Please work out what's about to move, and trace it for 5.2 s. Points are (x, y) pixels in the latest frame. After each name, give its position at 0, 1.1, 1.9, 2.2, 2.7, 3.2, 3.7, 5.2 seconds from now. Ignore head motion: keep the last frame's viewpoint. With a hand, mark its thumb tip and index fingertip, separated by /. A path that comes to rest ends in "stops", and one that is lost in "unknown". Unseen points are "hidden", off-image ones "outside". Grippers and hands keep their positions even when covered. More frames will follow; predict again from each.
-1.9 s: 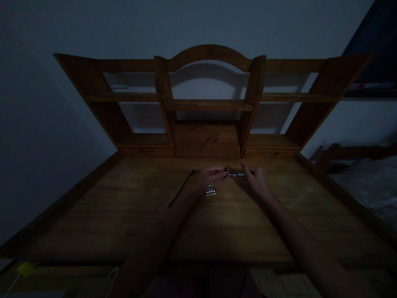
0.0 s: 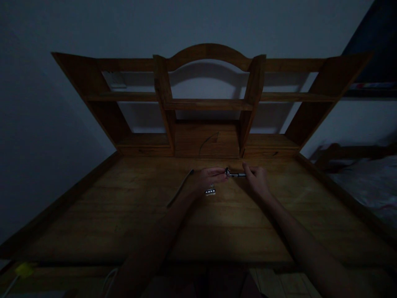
metal razor with dark handle: (237, 175) (237, 175) (236, 175) (236, 175) (236, 175) (235, 174) (230, 171) (235, 159)
left hand: (226, 177)/(228, 172) (226, 176)/(228, 172) (226, 175)/(227, 173) (225, 174)/(227, 172) (226, 174)/(227, 172) (225, 173)/(226, 171) (218, 167)/(222, 167) (206, 160)/(211, 161)
right hand: (244, 164)/(250, 179) (244, 164)/(250, 179) (243, 165)/(249, 179) (243, 165)/(249, 179) (243, 165)/(248, 179) (242, 165)/(247, 180) (235, 172)/(236, 180) (237, 169)/(238, 168)

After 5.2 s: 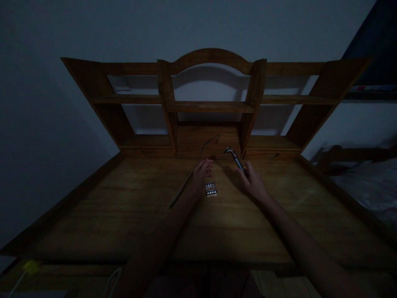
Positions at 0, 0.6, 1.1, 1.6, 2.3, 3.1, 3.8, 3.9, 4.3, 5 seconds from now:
metal razor with dark handle: (236, 161) (233, 163) (237, 163) (224, 169) stops
left hand: (208, 161)/(212, 162) (208, 162)/(214, 163) (211, 164)/(215, 163) (229, 174)/(232, 172) (221, 168)/(223, 169) stops
right hand: (239, 170)/(239, 169) (241, 170)/(236, 174) (239, 171)/(238, 168) (232, 175)/(225, 179) (229, 179)/(227, 179) (231, 177)/(233, 177) stops

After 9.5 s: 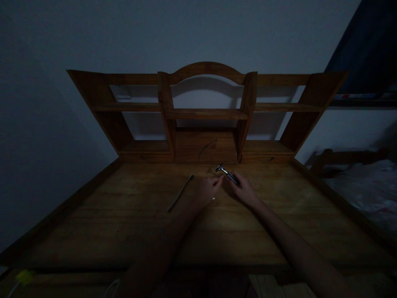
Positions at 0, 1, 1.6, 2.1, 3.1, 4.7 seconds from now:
metal razor with dark handle: (229, 175) (234, 173) (241, 173) (249, 174) (249, 172) (318, 181)
slim toothbrush with dark bristles: (181, 193) (181, 193) (181, 193) (181, 193) (182, 189) (299, 183)
left hand: (223, 179)/(221, 188) (212, 174)/(219, 171) (216, 173)/(218, 172) (210, 170)/(208, 183) (181, 192)/(178, 190) (302, 209)/(292, 180)
right hand: (229, 180)/(228, 181) (241, 166)/(233, 174) (244, 165)/(242, 179) (251, 166)/(251, 181) (249, 169)/(252, 179) (317, 179)/(315, 183)

